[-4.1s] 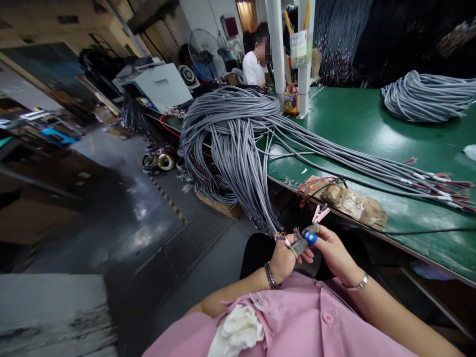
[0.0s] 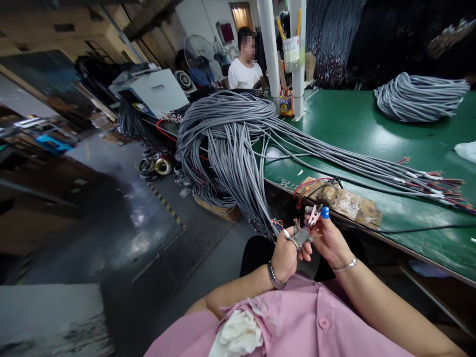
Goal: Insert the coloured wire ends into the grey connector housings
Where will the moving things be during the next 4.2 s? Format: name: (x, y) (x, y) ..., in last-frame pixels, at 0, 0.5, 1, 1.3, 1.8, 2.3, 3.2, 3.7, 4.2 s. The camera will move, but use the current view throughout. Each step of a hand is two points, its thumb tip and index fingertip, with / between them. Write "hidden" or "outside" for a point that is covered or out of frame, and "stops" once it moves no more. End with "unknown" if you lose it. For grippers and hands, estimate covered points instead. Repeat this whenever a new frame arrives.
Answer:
left hand: (306, 231)/(308, 243) (303, 235)/(306, 245) (306, 229)/(308, 239) (307, 229)/(309, 240) (303, 235)/(304, 244) (306, 231)/(307, 238) (302, 228)/(302, 235) (304, 231)/(304, 238) (301, 226)/(299, 232)

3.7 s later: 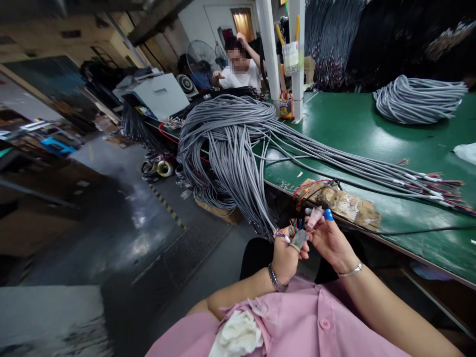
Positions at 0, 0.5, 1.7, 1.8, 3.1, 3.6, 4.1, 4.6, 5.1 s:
grey cable with coloured wire ends: (298, 236) (295, 232) (293, 249) (294, 253) (292, 257) (295, 256) (291, 249) (294, 256) (294, 249)
left hand: (303, 233)/(304, 240) (300, 227)/(299, 234) (303, 253)/(305, 249) (305, 253)/(304, 250) (297, 255)/(296, 256) (306, 258)/(302, 259) (296, 246)/(298, 253) (302, 253)/(300, 256) (299, 245)/(301, 251)
right hand: (326, 212)/(314, 215) (320, 212)/(313, 219) (323, 237)/(319, 234) (319, 248)/(315, 239) (313, 247)/(310, 240) (304, 250)/(305, 252) (302, 248)/(305, 251) (300, 249)/(303, 250) (306, 244)/(307, 246)

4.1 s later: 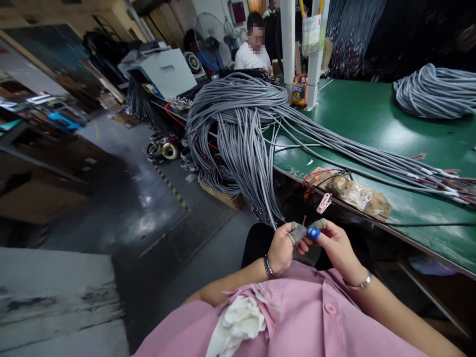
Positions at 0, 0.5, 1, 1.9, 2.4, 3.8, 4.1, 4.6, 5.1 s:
grey cable with coloured wire ends: (299, 232) (301, 238) (302, 232) (292, 233) (304, 234) (307, 227) stops
left hand: (305, 229)/(305, 236) (310, 236)/(307, 240) (309, 227)/(309, 234) (300, 232)/(299, 238) (313, 232)/(312, 238) (316, 228)/(311, 233) (316, 222)/(313, 225) (316, 223)/(316, 225) (315, 222)/(312, 229)
right hand: (311, 231)/(313, 235) (309, 232)/(311, 234) (315, 228)/(315, 230) (306, 229)/(308, 230) (314, 230)/(313, 224) (336, 203)/(321, 211) (334, 201)/(321, 209) stops

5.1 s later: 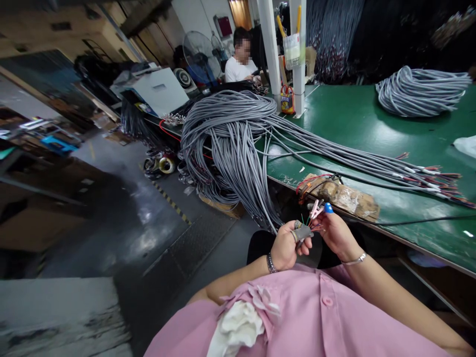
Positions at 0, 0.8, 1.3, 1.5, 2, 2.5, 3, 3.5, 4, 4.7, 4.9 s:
grey cable with coloured wire ends: (302, 231) (304, 232) (303, 228) (305, 227) (301, 233) (300, 229) (305, 228) (299, 234) (304, 245) (301, 241) (298, 236)
left hand: (309, 230)/(307, 236) (309, 232)/(307, 237) (309, 227)/(306, 232) (310, 228)/(307, 230) (307, 231)/(304, 237) (305, 225)/(304, 230) (309, 226)/(308, 231) (303, 231)/(302, 237) (314, 247)/(313, 252) (309, 238)/(309, 245) (304, 234)/(305, 239)
right hand: (326, 205)/(314, 212) (330, 202)/(314, 211) (325, 205)/(313, 210) (324, 203)/(313, 208) (326, 205)/(315, 209) (326, 207)/(317, 215) (324, 203)/(314, 207) (330, 208)/(311, 216) (308, 236)/(307, 238) (309, 231)/(311, 235) (309, 230)/(311, 236)

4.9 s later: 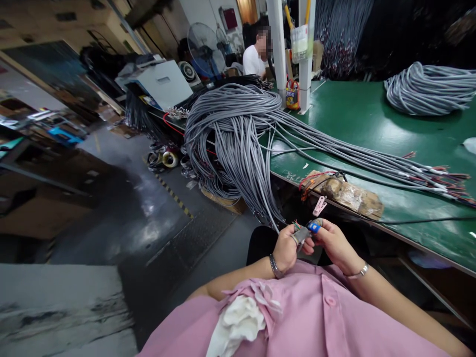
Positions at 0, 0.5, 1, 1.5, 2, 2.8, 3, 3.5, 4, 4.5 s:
grey cable with coloured wire ends: (300, 232) (303, 235) (306, 224) (306, 226) (304, 225) (304, 232) (308, 238) (306, 233) (302, 232) (300, 228)
left hand: (307, 230)/(307, 235) (310, 233)/(309, 240) (313, 222)/(312, 229) (313, 225)/(311, 231) (310, 221)/(309, 228) (311, 230)/(309, 237) (319, 237)/(315, 244) (315, 231)/(314, 240) (309, 228)/(308, 234) (306, 224)/(305, 232)
right hand: (312, 226)/(313, 232) (329, 211)/(328, 216) (331, 201)/(318, 211) (335, 199)/(318, 208) (331, 201)/(316, 210) (319, 218)/(314, 224) (312, 229)/(314, 232) (317, 229)/(318, 232) (313, 227)/(315, 231) (331, 214)/(321, 225)

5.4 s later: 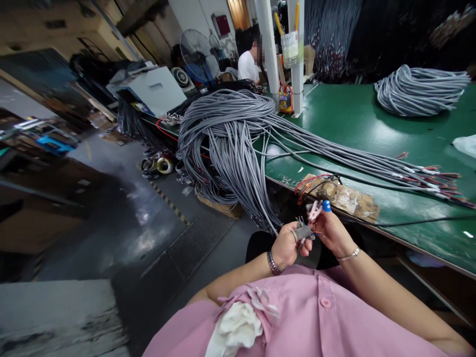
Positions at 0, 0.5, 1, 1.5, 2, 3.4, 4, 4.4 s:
left hand: (309, 228)/(308, 236) (308, 225)/(308, 235) (309, 226)/(309, 235) (306, 225)/(306, 233) (309, 226)/(309, 232) (309, 238)/(308, 242) (311, 232)/(313, 242) (309, 234)/(312, 244)

